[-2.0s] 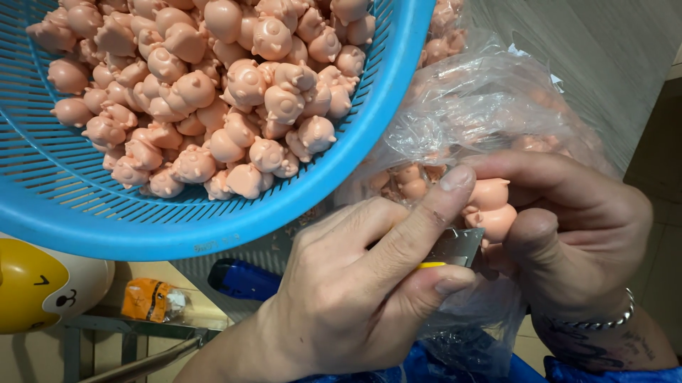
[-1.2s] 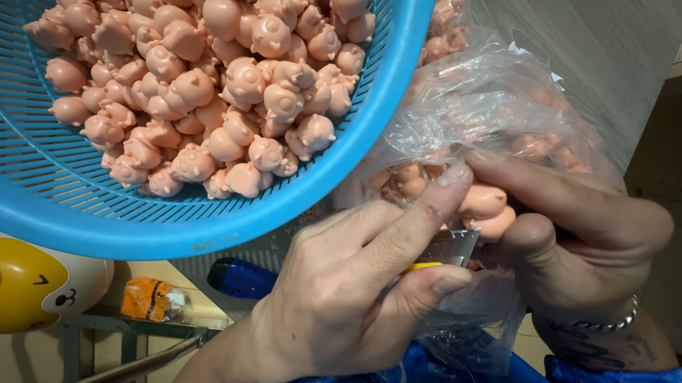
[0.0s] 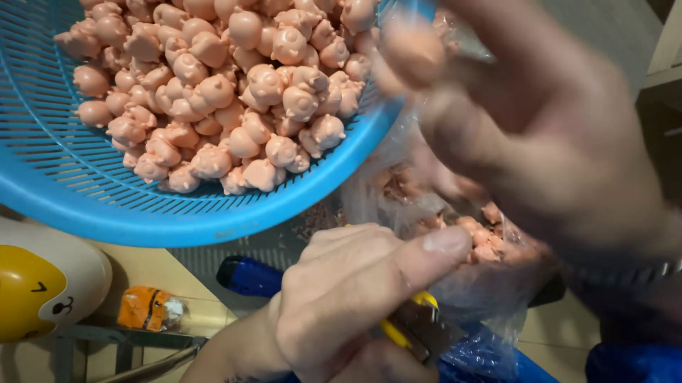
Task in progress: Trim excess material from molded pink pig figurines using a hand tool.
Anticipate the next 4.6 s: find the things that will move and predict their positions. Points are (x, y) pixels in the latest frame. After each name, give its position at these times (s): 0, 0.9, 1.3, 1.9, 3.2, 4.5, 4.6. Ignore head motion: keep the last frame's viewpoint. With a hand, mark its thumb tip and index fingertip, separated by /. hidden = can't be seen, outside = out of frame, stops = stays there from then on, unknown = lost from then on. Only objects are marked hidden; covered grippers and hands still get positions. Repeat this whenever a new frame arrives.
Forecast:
yellow utility knife: (416, 324) (420, 224) (424, 218) (440, 222) (447, 230) (437, 331) (437, 335)
pink pig figurine: hidden (481, 178) (477, 165) (477, 195) (475, 196) (212, 65) (201, 73)
left hand: (424, 336)/(450, 239) (439, 243)/(432, 163) (442, 239)/(432, 160) (457, 237)/(448, 172) (461, 243)/(452, 166) (467, 357)/(485, 256) (461, 364)/(486, 263)
right hand: (451, 137)/(428, 28) (482, 207)/(490, 133) (492, 189)/(456, 138) (474, 233)/(480, 174) (508, 201)/(484, 162) (419, 174)/(396, 94) (448, 211)/(412, 189)

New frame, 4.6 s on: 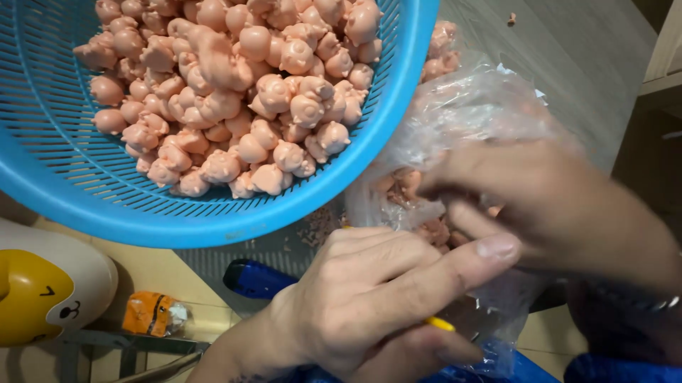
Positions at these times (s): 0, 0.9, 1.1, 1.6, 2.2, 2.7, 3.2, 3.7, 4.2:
yellow utility knife: (450, 317) (453, 224) (449, 221) (443, 208) (430, 206) (450, 213) (455, 216) (436, 201) (446, 213)
pink pig figurine: hidden hidden hidden (501, 171) (492, 172) (494, 181) (494, 195) (483, 192) (500, 181)
pink pig figurine: hidden hidden hidden (491, 208) (503, 207) (543, 196) (547, 209) (539, 203) (537, 194)
left hand: (474, 343)/(496, 250) (458, 242)/(456, 175) (456, 238)/(455, 171) (450, 228)/(449, 159) (445, 220)/(442, 151) (460, 233)/(458, 170) (463, 233)/(465, 176) (444, 222)/(441, 164) (460, 234)/(456, 167)
right hand: (455, 207)/(421, 185) (462, 180)/(487, 195) (451, 186)/(475, 189) (513, 138)/(472, 158) (516, 179)/(478, 142) (490, 214)/(494, 152) (487, 226)/(495, 163) (501, 218)/(512, 161) (519, 197)/(495, 154)

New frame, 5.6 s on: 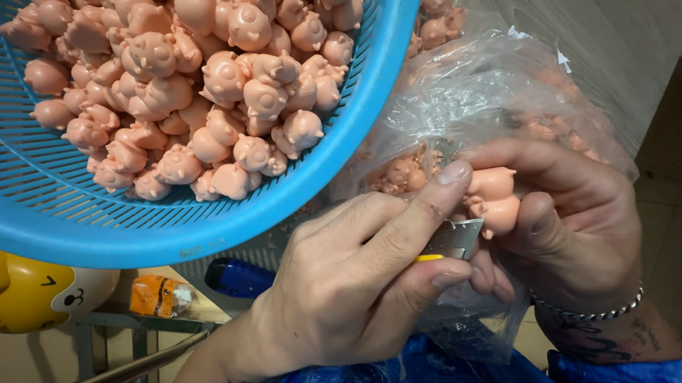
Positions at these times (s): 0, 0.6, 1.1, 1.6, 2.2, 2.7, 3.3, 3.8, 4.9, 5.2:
yellow utility knife: (448, 243) (450, 250) (451, 249) (449, 252) (443, 256) (444, 254) (413, 333) (397, 255) (431, 231) (433, 231)
pink pig figurine: (492, 200) (489, 207) (486, 208) (484, 213) (482, 216) (482, 220) (306, 24) hidden hidden hidden
pink pig figurine: hidden hidden hidden hidden hidden hidden (492, 139) (484, 167) (476, 188) (475, 189)
left hand: (459, 269)/(456, 178) (465, 272)/(459, 185) (469, 269)/(457, 191) (463, 270)/(456, 193) (461, 279)/(457, 191) (456, 274)/(460, 191) (437, 370)/(438, 239) (431, 279)/(412, 174) (447, 250)/(433, 174) (446, 248)/(435, 174)
right hand: (530, 209)/(477, 158) (532, 216)/(467, 171) (520, 217)/(464, 170) (515, 220)/(461, 172) (504, 221)/(465, 169) (502, 229)/(473, 165) (481, 136)/(451, 102) (531, 153)/(458, 148) (463, 233)/(503, 156) (464, 237)/(502, 160)

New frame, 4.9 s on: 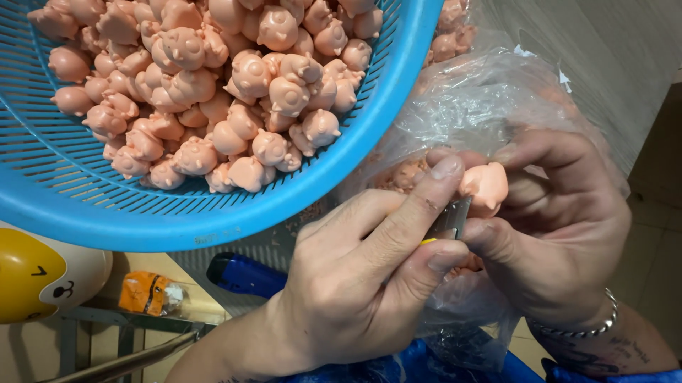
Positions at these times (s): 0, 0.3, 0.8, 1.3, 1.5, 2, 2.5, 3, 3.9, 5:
yellow utility knife: (445, 224) (447, 225) (436, 220) (428, 226) (426, 224) (428, 228) (443, 255) (449, 242) (445, 235) (450, 234)
pink pig figurine: (484, 188) (485, 189) (478, 211) (478, 173) (477, 177) (464, 184) (507, 163) (467, 190) (476, 188) (476, 187)
left hand: (460, 244)/(450, 169) (459, 243)/(452, 169) (448, 239)/(443, 169) (456, 247)/(431, 151) (450, 249)/(430, 158) (445, 250)/(434, 164) (470, 285)/(463, 191) (469, 266)/(456, 172) (467, 256)/(455, 165) (464, 250)/(454, 172)
right hand: (470, 232)/(511, 158) (471, 236)/(510, 163) (464, 246)/(503, 176) (509, 182)/(476, 121) (495, 214)/(472, 136) (474, 227)/(482, 141) (538, 178)/(526, 97) (492, 206)/(461, 139) (520, 210)/(479, 159) (498, 218)/(481, 162)

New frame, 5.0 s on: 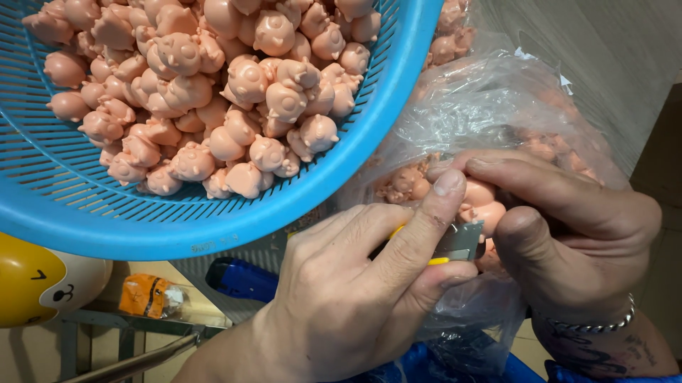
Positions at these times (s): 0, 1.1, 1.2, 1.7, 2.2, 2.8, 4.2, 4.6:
yellow utility knife: (452, 245) (406, 259) (408, 291) (373, 282) (376, 264) (425, 252) (441, 245) (452, 259)
pink pig figurine: (480, 206) (488, 192) (476, 165) (187, 68) (210, 95) stops
pink pig figurine: hidden hidden hidden hidden hidden (488, 201) (490, 213) (499, 220)
pink pig figurine: hidden hidden hidden hidden hidden (530, 196) (533, 228) (545, 213)
left hand: (465, 261)/(455, 182) (447, 293)/(434, 183) (451, 333)/(436, 217) (397, 311)/(370, 227) (406, 293)/(378, 214) (450, 275)/(441, 202) (461, 270)/(448, 183) (473, 285)/(466, 193)
right hand: (500, 227)/(482, 169) (488, 204)/(476, 155) (476, 196)/(470, 132) (451, 248)/(453, 238) (428, 205)/(434, 200) (513, 227)/(498, 207) (480, 252)/(486, 184) (532, 232)/(491, 179)

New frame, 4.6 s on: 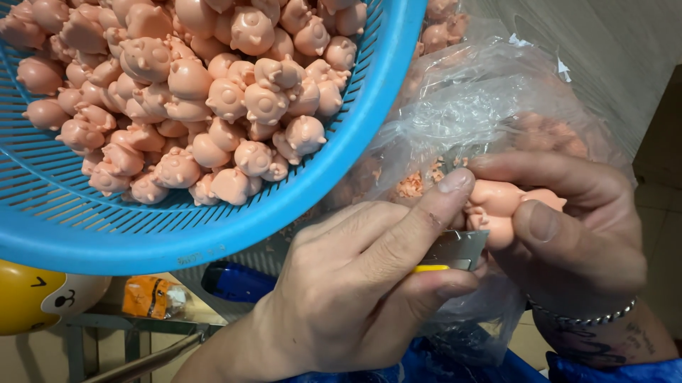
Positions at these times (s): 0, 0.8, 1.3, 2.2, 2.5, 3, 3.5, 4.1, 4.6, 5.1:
yellow utility knife: (448, 253) (452, 257) (451, 251) (366, 326) (381, 258) (426, 251) (424, 248) (430, 257) stops
pink pig figurine: (493, 213) (495, 217) (492, 215) (260, 27) (155, 39) stops
pink pig figurine: (543, 202) (542, 204) (543, 206) (510, 123) (480, 176) (483, 205) (471, 220) (477, 207) (473, 207) (469, 208)
left hand: (469, 280)/(460, 186) (469, 279)/(467, 193) (462, 276)/(464, 189) (394, 343)/(411, 234) (414, 286)/(400, 183) (445, 277)/(437, 186) (442, 268)/(436, 196) (453, 279)/(437, 185) (451, 273)/(438, 187) (448, 277)/(438, 184)
right hand: (531, 222)/(487, 169) (530, 221)/(485, 174) (522, 224)/(483, 174) (481, 190)/(484, 157) (492, 183)/(427, 155) (467, 246)/(479, 167) (455, 249)/(466, 183) (508, 200)/(466, 160) (504, 204)/(462, 166) (497, 213)/(463, 165)

